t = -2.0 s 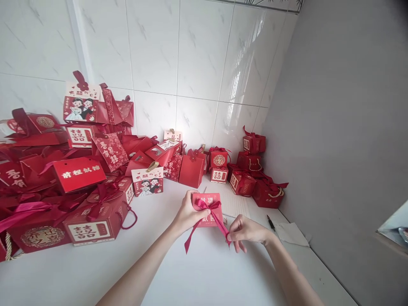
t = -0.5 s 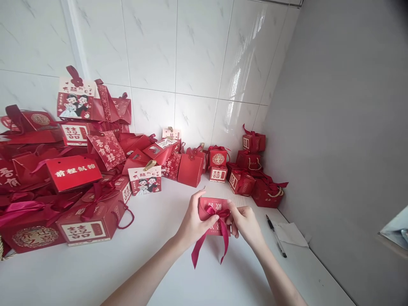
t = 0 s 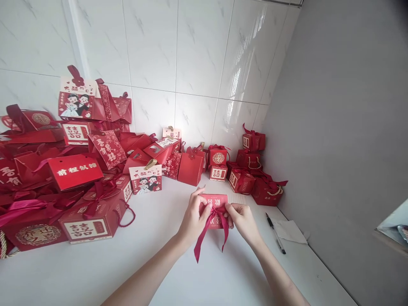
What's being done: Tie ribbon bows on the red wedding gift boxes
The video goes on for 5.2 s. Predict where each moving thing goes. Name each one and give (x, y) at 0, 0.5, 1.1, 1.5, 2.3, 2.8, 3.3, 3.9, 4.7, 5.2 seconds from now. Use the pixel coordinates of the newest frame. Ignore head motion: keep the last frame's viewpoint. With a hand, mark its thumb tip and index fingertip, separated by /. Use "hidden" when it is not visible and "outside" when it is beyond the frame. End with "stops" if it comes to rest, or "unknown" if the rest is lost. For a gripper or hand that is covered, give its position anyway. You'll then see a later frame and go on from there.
red gift box with ribbon and gold rope handles: (214, 212) (208, 205) (208, 205) (209, 205) (209, 206) (211, 206) (207, 204) (204, 204) (206, 206) (210, 209)
left hand: (207, 204)/(206, 208) (202, 198)/(199, 205) (200, 197)/(197, 205) (200, 197)/(196, 204) (199, 198)/(196, 205) (200, 199)/(197, 203) (206, 203)/(198, 189) (208, 204)/(196, 191) (209, 206)/(197, 193) (213, 209)/(201, 195)
right hand: (223, 200)/(226, 218) (223, 202)/(223, 209) (225, 201)/(223, 208) (225, 203)/(224, 208) (223, 204)/(226, 214) (225, 203)/(227, 209) (216, 212)/(225, 218) (214, 229)/(220, 235) (221, 244)/(224, 248) (204, 236)/(205, 252)

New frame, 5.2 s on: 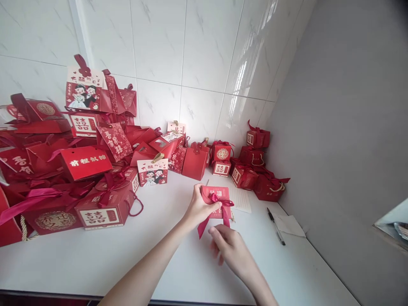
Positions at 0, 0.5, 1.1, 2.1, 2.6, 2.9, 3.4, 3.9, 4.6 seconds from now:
red gift box with ribbon and gold rope handles: (216, 202) (215, 236) (211, 254) (207, 275) (214, 275) (216, 284) (209, 294) (207, 291) (214, 293)
left hand: (219, 203)/(207, 189) (219, 223)/(206, 212) (198, 251)/(178, 269) (200, 150)/(211, 158) (175, 163)/(172, 178) (163, 196)/(159, 207) (178, 252)/(171, 254) (194, 300)/(170, 279) (200, 266)/(180, 271)
right hand: (211, 227)/(211, 241) (226, 258)/(234, 279) (223, 268)/(236, 297) (257, 157)/(234, 171) (288, 181)/(279, 209) (292, 192)/(304, 220) (274, 234)/(291, 260) (228, 267)/(234, 270) (232, 268)/(247, 282)

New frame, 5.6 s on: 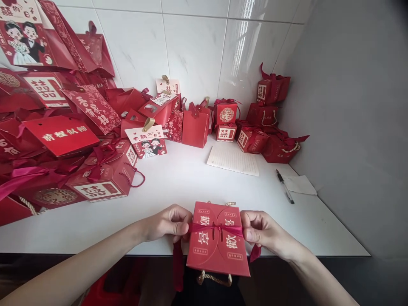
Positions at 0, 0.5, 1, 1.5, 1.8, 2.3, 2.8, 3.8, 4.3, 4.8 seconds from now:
red gift box with ribbon and gold rope handles: (217, 240) (218, 240) (217, 258) (216, 258) (216, 258) (216, 256) (217, 257) (216, 258) (216, 262) (215, 251)
left hand: (191, 227)/(176, 233) (196, 229)/(180, 237) (199, 232)/(194, 213) (190, 222)/(187, 230) (191, 219)/(189, 228) (203, 204)/(211, 218) (221, 201)/(221, 205) (177, 225)/(184, 233) (217, 218)/(210, 223) (215, 197)/(210, 202)
right hand: (244, 233)/(253, 238) (245, 235)/(252, 245) (228, 227)/(221, 231) (217, 224)/(202, 220) (216, 220)/(203, 219) (217, 222)/(213, 216) (217, 222)/(215, 223) (213, 222)/(211, 220) (215, 222)/(211, 222) (215, 226)/(209, 229)

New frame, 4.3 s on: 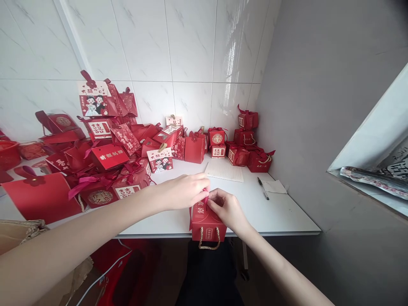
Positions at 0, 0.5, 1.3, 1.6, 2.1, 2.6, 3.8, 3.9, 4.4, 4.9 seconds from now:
left hand: (207, 191)/(205, 197) (207, 186)/(205, 191) (204, 189)/(201, 196) (203, 192)/(205, 195) (197, 188)/(200, 194) (182, 172)/(180, 178) (204, 197)/(202, 199) (204, 197)/(201, 199) (205, 197)/(202, 201) (208, 194)/(204, 200)

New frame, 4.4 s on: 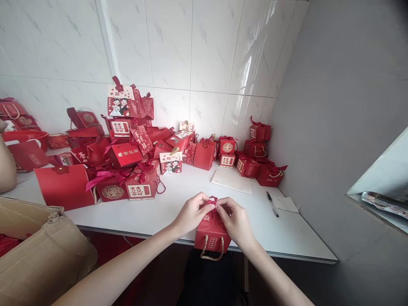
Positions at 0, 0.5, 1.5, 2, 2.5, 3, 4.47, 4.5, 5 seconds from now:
red gift box with ribbon and gold rope handles: (213, 229) (215, 231) (217, 230) (217, 229) (217, 228) (218, 229) (218, 235) stops
left hand: (215, 204)/(211, 208) (218, 202)/(213, 207) (215, 200)/(212, 208) (207, 210)/(203, 215) (207, 209)/(203, 214) (210, 217)/(205, 218) (214, 212)/(215, 212) (215, 213)/(217, 213) (222, 217)/(223, 221)
right hand: (217, 204)/(214, 207) (219, 202)/(219, 204) (232, 207)/(229, 214) (236, 210)/(236, 215) (224, 209)/(237, 224) (225, 208)/(236, 222) (213, 204)/(214, 208) (214, 204)/(215, 208) (216, 198)/(220, 203)

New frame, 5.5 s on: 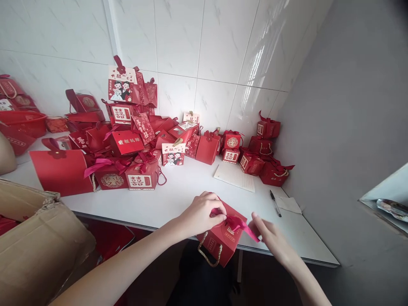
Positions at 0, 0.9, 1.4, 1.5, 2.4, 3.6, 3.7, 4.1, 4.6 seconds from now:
red gift box with ribbon and gold rope handles: (222, 232) (222, 232) (223, 234) (225, 233) (226, 230) (228, 227) (227, 223) (208, 218) (209, 222)
left hand: (225, 215)/(226, 219) (223, 217)/(226, 216) (225, 214)/(233, 207) (226, 214)/(232, 205) (217, 211)/(205, 221) (221, 219)/(214, 207) (216, 209)/(209, 199) (202, 192)/(203, 189) (209, 210)/(207, 203)
right hand: (250, 209)/(249, 229) (231, 209)/(233, 216) (243, 211)/(252, 229) (234, 216)/(248, 233) (238, 214)/(245, 229) (257, 218)/(245, 209) (252, 225)/(243, 214) (247, 272)/(236, 280) (232, 223)/(227, 236)

